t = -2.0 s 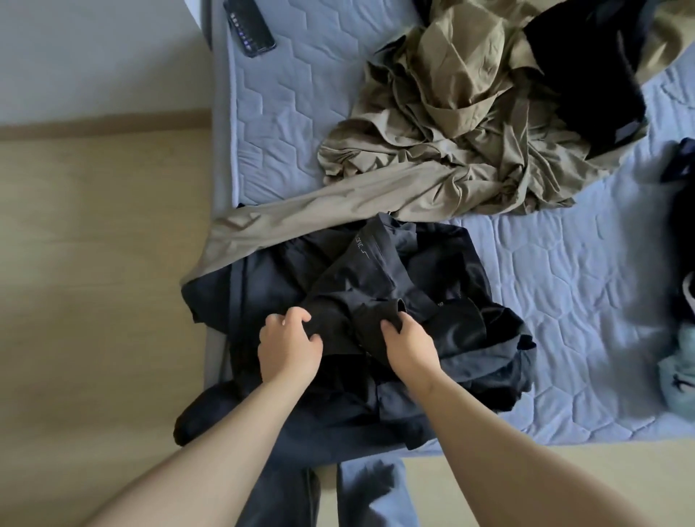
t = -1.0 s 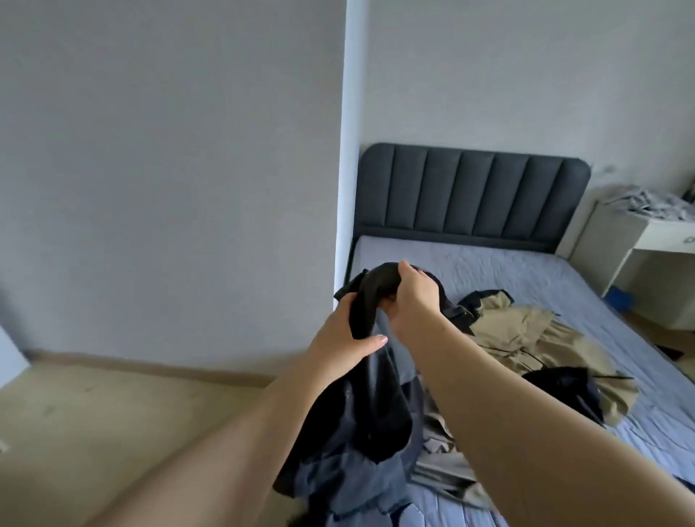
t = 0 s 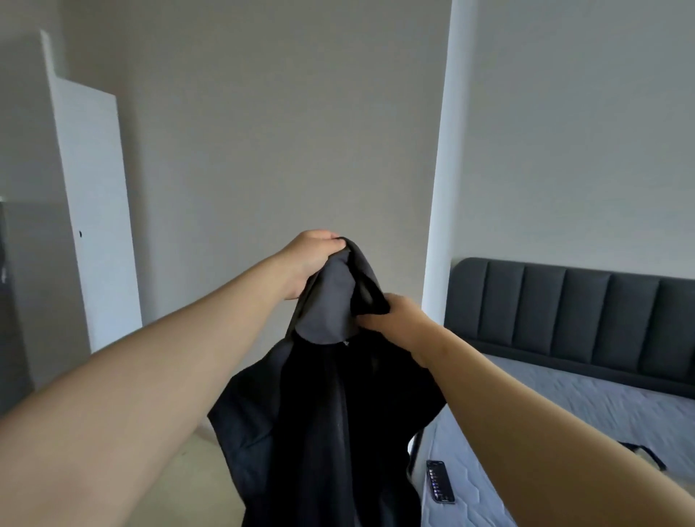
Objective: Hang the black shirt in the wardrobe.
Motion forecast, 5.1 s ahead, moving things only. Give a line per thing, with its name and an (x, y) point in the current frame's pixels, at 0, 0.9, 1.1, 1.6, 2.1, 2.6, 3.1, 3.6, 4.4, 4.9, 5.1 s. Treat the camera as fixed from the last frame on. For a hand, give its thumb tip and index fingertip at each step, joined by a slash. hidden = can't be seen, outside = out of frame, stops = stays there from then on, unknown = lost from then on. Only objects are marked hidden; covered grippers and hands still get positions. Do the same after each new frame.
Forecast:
black shirt: (326, 397) (358, 441) (351, 464) (231, 480) outside outside outside outside outside outside outside
left hand: (345, 242)/(351, 247) (261, 403)/(265, 412) (247, 408)/(265, 407) (191, 325)/(195, 347) outside outside outside outside outside outside outside
right hand: (355, 317)/(362, 307) (385, 303)/(388, 299) (384, 330)/(388, 326) (222, 395)/(235, 355) outside outside outside outside outside outside outside

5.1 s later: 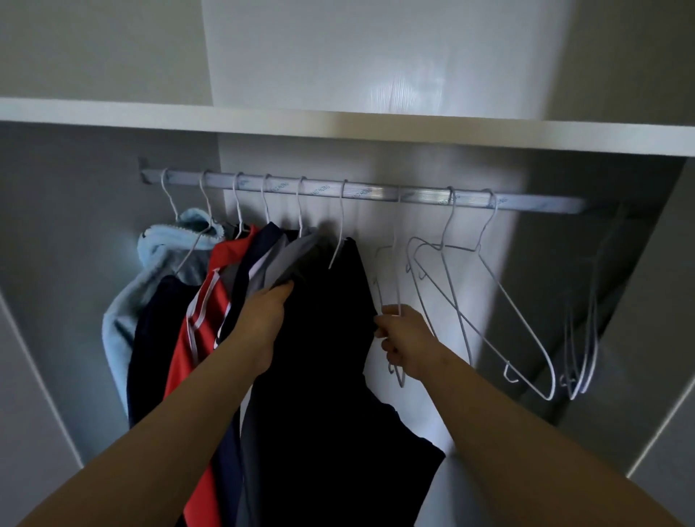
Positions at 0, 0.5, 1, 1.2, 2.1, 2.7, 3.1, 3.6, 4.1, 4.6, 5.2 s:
black shirt: (326, 418) (300, 406) (291, 427) (297, 454) outside hidden outside outside outside outside outside
white wire hanger: (391, 288) (381, 279) (384, 338) (384, 353) outside outside outside outside outside outside outside
left hand: (294, 279)/(305, 283) (296, 279)/(306, 287) (307, 276)/(321, 278) (321, 290)/(338, 283) outside outside (129, 523)/(120, 493) (36, 397)/(93, 377) (59, 407)/(105, 412) (71, 483)/(78, 444) outside
right hand: (375, 321)/(374, 314) (364, 312)/(381, 332) (379, 388)/(398, 413) (383, 430)/(406, 464) unknown

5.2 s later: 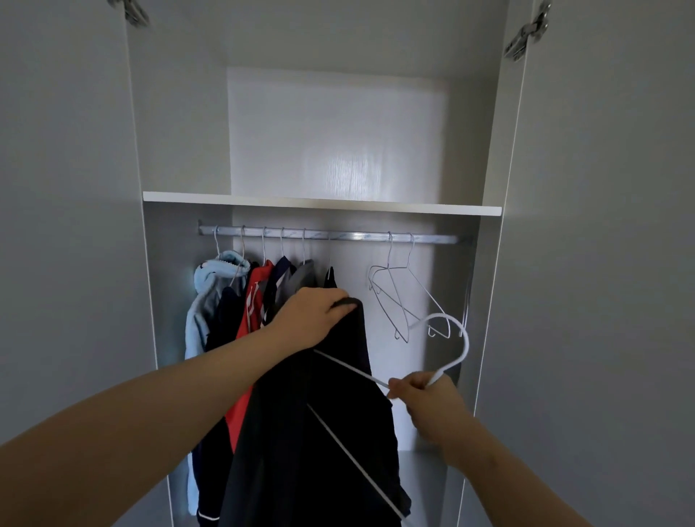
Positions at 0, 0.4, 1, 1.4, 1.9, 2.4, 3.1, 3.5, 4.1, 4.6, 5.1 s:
black shirt: (320, 424) (350, 432) (363, 420) (326, 407) (280, 386) (272, 394) (277, 391) (276, 395) (310, 378) (327, 383) (351, 381)
white wire hanger: (391, 407) (420, 374) (427, 374) (424, 341) (362, 287) (299, 302) (280, 333) (300, 343) (319, 307) (352, 321) (357, 332)
left hand: (352, 298)/(346, 307) (383, 339)/(396, 346) (382, 324)/(378, 312) (366, 285)/(370, 267) (302, 247)/(304, 228) (236, 262)/(245, 243) (221, 286)/(227, 283) (229, 343)/(244, 316) (269, 303)/(280, 276) (307, 309)/(321, 283) (346, 407)/(356, 369)
right hand: (390, 381)/(387, 394) (394, 379)/(383, 376) (420, 320)/(414, 307) (442, 343)/(446, 351) (363, 427)/(369, 419) (420, 361)/(421, 373) (437, 343)/(432, 355) (397, 322)/(395, 333) (368, 317)/(381, 311) (370, 331)/(389, 350) (398, 314)/(394, 341)

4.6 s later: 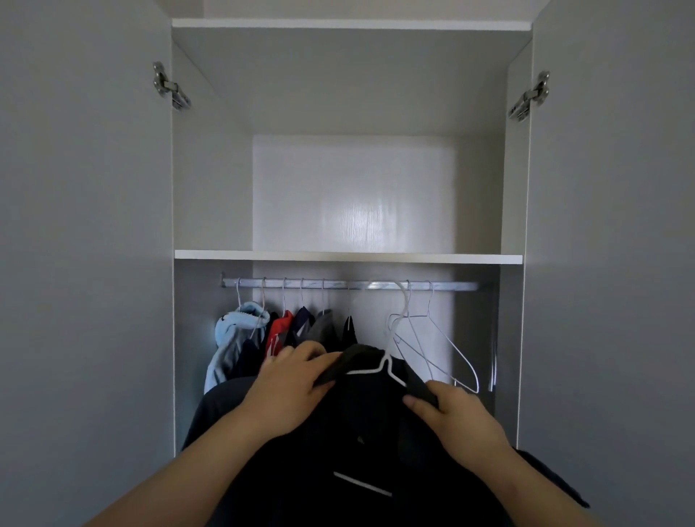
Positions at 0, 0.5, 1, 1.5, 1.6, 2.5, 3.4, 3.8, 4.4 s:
black shirt: (358, 451) (385, 452) (392, 450) (385, 468) (388, 487) outside (433, 467) (416, 438) (399, 430)
white wire hanger: (382, 380) (388, 392) (405, 386) (403, 392) (416, 401) (478, 458) (393, 344) (374, 315) (355, 297)
left hand: (335, 369)/(349, 340) (382, 481)/(390, 435) (373, 421)/(368, 394) (374, 404)/(368, 388) (361, 435)/(357, 402) (360, 436)/(354, 426) (364, 355)/(370, 346) (351, 337)/(355, 325) (348, 330)/(349, 324)
right hand: (402, 392)/(423, 413) (429, 372)/(426, 402) (444, 366)/(435, 390) (416, 373)/(433, 413) (429, 379)/(440, 417) (501, 436)/(515, 473) (413, 356)/(416, 369) (391, 326)/(396, 336) (370, 328)/(370, 327)

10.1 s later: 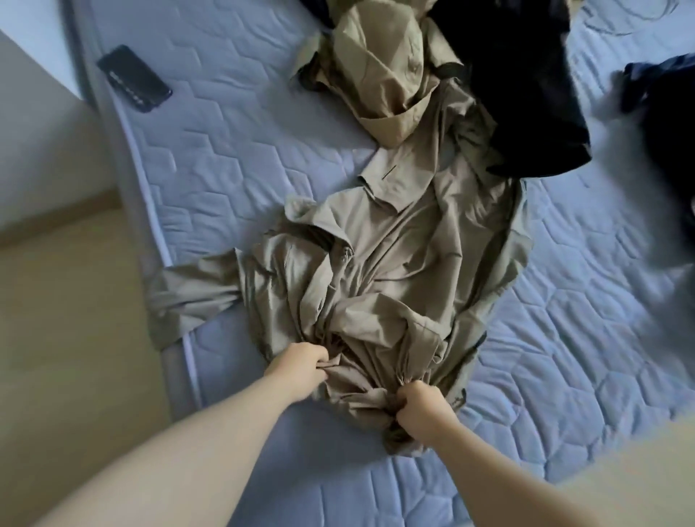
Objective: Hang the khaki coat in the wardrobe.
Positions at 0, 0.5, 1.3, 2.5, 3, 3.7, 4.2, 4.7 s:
khaki coat: (386, 293) (361, 309) outside hidden hidden hidden hidden hidden
left hand: (327, 369)/(323, 371) (325, 428)/(309, 412) unknown
right hand: (406, 409)/(397, 408) (389, 410)/(403, 417) unknown

